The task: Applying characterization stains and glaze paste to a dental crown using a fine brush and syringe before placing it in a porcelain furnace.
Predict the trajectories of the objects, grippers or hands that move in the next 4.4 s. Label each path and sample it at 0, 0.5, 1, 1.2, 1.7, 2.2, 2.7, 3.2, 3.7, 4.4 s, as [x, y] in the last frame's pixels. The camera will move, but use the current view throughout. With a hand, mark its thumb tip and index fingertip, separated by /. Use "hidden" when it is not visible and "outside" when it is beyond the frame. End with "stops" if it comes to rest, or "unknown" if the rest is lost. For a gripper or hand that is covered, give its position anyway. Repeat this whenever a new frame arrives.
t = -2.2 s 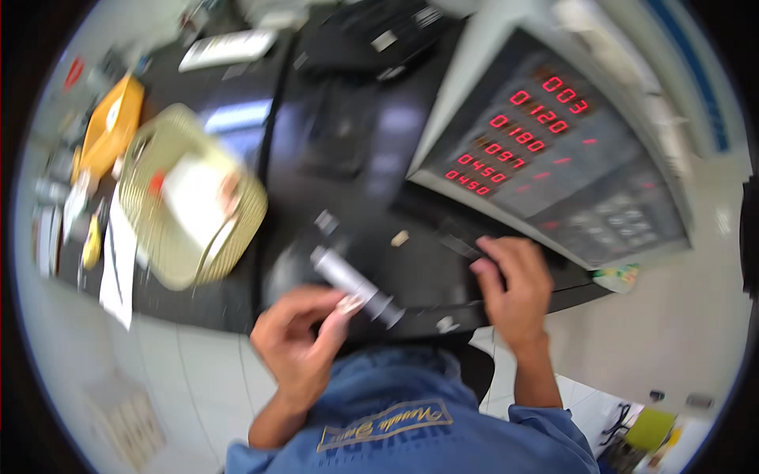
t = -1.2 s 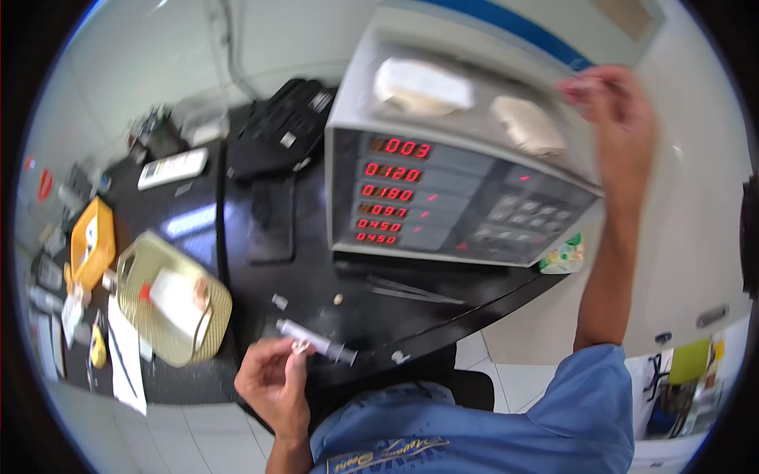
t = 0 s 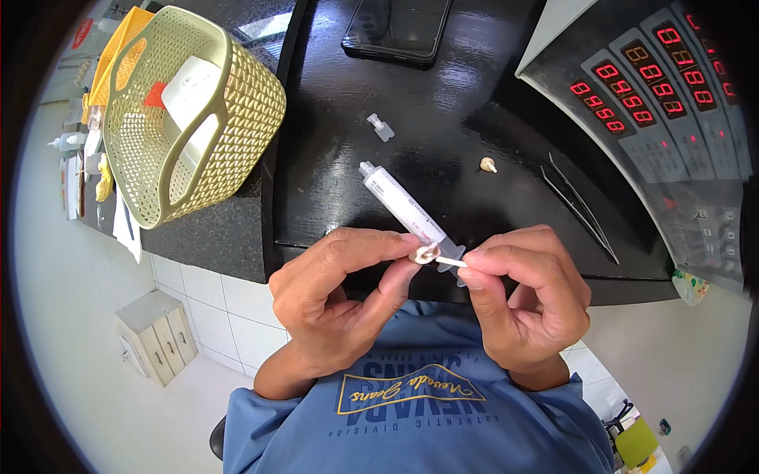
white and pink dental crown: [427, 252] [428, 256] [431, 256] [431, 256] [433, 255] [432, 255] [431, 254] [364, 333] hidden hidden
thin white firing peg: [452, 262] [449, 261] [446, 262] [445, 263] [444, 262] [443, 262] [449, 264] [368, 329] hidden hidden
left hand: [405, 264]/[399, 241] [411, 264]/[406, 237] [416, 265]/[411, 240] [416, 264]/[409, 241] [417, 263]/[413, 243] [409, 264]/[411, 242] [408, 263]/[410, 242] [337, 338]/[331, 300] unknown

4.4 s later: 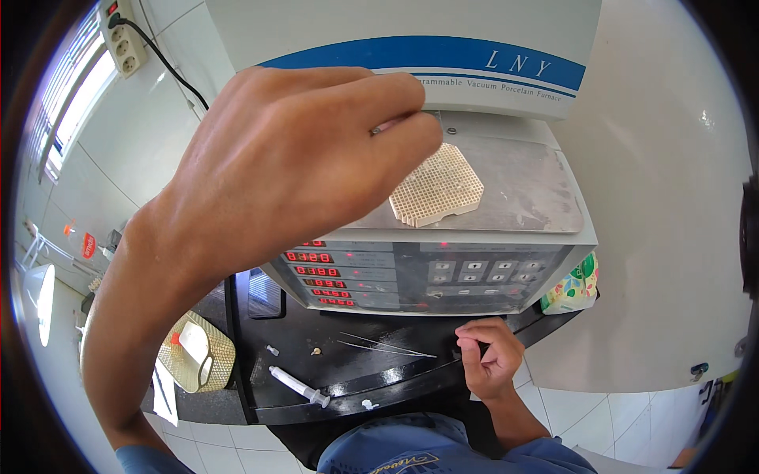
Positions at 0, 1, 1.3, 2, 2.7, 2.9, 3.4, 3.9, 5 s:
small ivory dental crown: [317, 351] [317, 351] [317, 351] [317, 351] [305, 354] [301, 355] [281, 374] hidden [286, 367]
short white firing peg: hidden hidden hidden hidden hidden [313, 349] [300, 374] [308, 362] [298, 362]
left hand: [369, 151]/[393, 129] [377, 166]/[395, 151] [381, 169]/[395, 158] [336, 142]/[367, 116] [269, 373]/[263, 363] [283, 375]/[273, 358] [290, 381]/[276, 367] [300, 371]/[285, 360] [285, 371]/[281, 360]
right hand: [466, 338]/[468, 336] [471, 334]/[472, 330] [471, 333]/[472, 329] [480, 328]/[479, 323] [323, 352]/[315, 343] [308, 350]/[303, 345] [286, 375]/[275, 368] [289, 364]/[284, 354] [287, 364]/[282, 355]

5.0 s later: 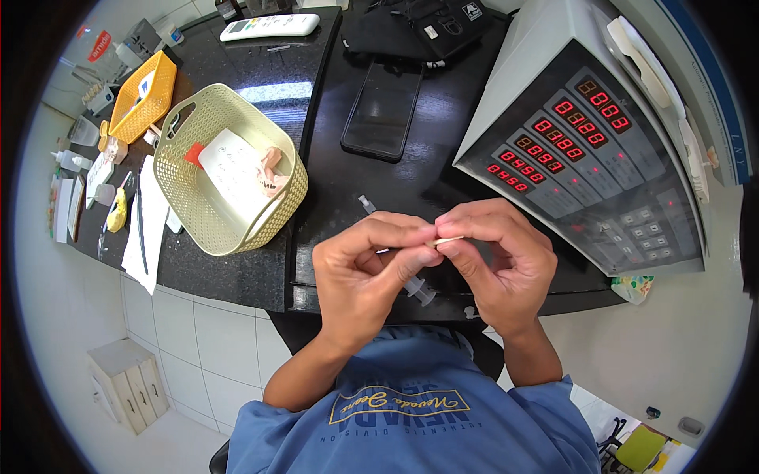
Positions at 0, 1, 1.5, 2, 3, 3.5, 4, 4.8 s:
small ivory dental crown: [431, 243] [419, 220] [417, 212] [424, 228] [381, 258] hidden hidden [396, 263]
short white firing peg: [449, 239] [433, 220] [432, 219] [455, 216] [434, 240] [414, 163] hidden hidden
syringe of white paste: [410, 282] [410, 282] [410, 282] [410, 282] [410, 282] [410, 282] [410, 282] [413, 254]
left hand: [427, 248]/[430, 230] [414, 229]/[415, 211] [405, 218]/[415, 204] [417, 238]/[419, 215] [394, 271]/[392, 245] [395, 270]/[394, 254] [401, 271]/[409, 253] [387, 268]/[392, 252]
right hand: [445, 239]/[449, 225] [437, 220]/[436, 209] [438, 220]/[443, 210] [460, 216]/[456, 205] [446, 235]/[441, 223] [424, 156]/[426, 150] outside [424, 303]/[434, 273]

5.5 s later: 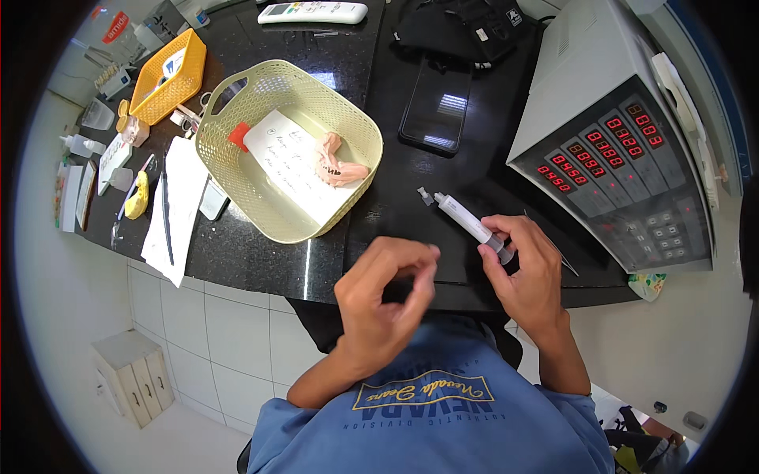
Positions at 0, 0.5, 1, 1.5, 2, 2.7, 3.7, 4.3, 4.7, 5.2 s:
syringe of white paste: [472, 225] [475, 226] [487, 233] [487, 233] [466, 229] [474, 251] [489, 282] [500, 200] stops
clear syringe cap: [425, 196] hidden hidden hidden [412, 232] [431, 237] hidden [458, 178] stops
left hand: [433, 262]/[433, 253] [411, 214]/[423, 191] [441, 189]/[444, 179] [432, 212]/[432, 206] [403, 231]/[399, 222] [423, 234]/[419, 223] [455, 280]/[459, 256] outside outside outside
right hand: [488, 248]/[493, 225] [491, 251]/[495, 228] [569, 252]/[605, 224] [650, 258]/[681, 251] [471, 249]/[481, 218] [482, 261]/[484, 235] [495, 291]/[489, 280] [474, 289]/[476, 270] [463, 359]/[456, 355] [466, 346]/[468, 330]

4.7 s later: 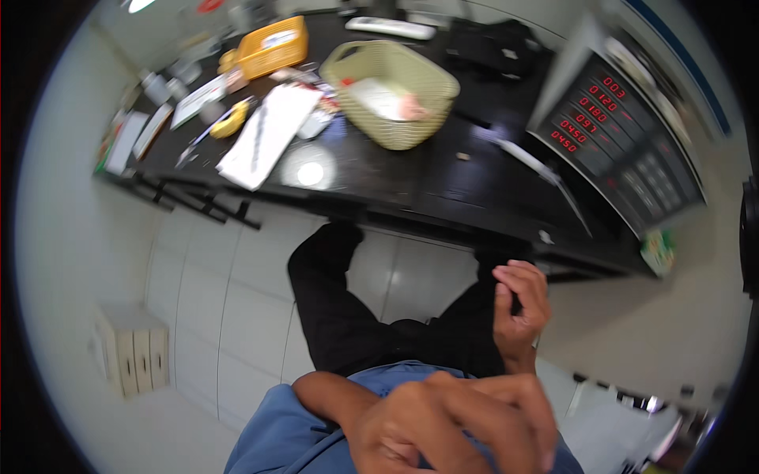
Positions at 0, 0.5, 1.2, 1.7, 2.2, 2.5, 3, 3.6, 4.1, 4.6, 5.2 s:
metal tweezers: [573, 204] [573, 204] [573, 204] [573, 204] [573, 204] [573, 204] [570, 200] [571, 201] [571, 202] [572, 191] [575, 185]
left hand: outside outside [458, 320]/[459, 309] [470, 345]/[469, 334] [449, 371]/[454, 348] [462, 371]/[461, 361] [486, 301]/[495, 294] [472, 174]/[480, 155] [459, 157]/[459, 153] [527, 186]/[527, 183] [549, 193]/[548, 196]
right hand: [507, 282]/[502, 273] [496, 324]/[499, 308] [502, 408]/[518, 411] [496, 417]/[515, 410] [483, 441]/[506, 436] [506, 434]/[517, 430] [590, 245]/[595, 235] [590, 225]/[589, 212] [588, 225]/[590, 212] [586, 212]/[590, 196] [557, 199]/[564, 187]

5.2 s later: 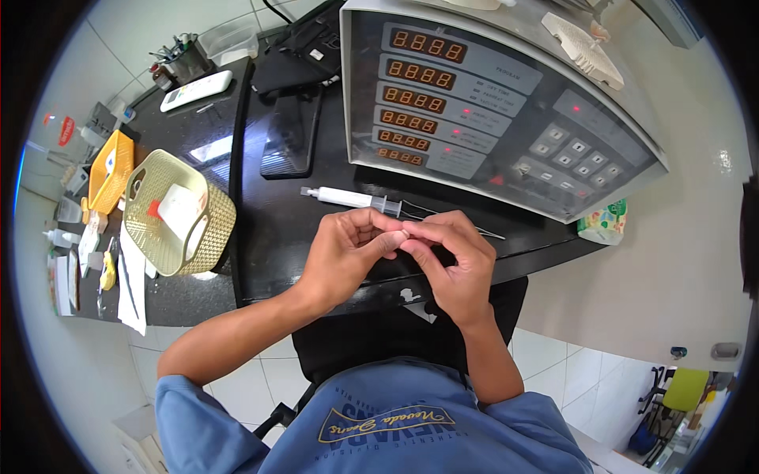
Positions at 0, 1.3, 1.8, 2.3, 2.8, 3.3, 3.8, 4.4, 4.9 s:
blue-gray dental model: hidden hidden hidden hidden hidden hidden [80, 163] [97, 171] hidden
left hand: [399, 234]/[402, 235] [410, 245]/[413, 238] [409, 242]/[404, 230] [50, 266]/[73, 260] [109, 173]/[106, 171] [114, 185]/[108, 173] [74, 171]/[80, 154] [95, 177]/[90, 167] [122, 160]/[118, 156]
right hand: [410, 242]/[412, 225] [415, 247]/[430, 241] [418, 243]/[419, 233] [423, 234]/[419, 231] [394, 254]/[395, 251] [404, 249]/[403, 241] [399, 243]/[401, 236] [392, 256]/[394, 249] [396, 252]/[396, 247]

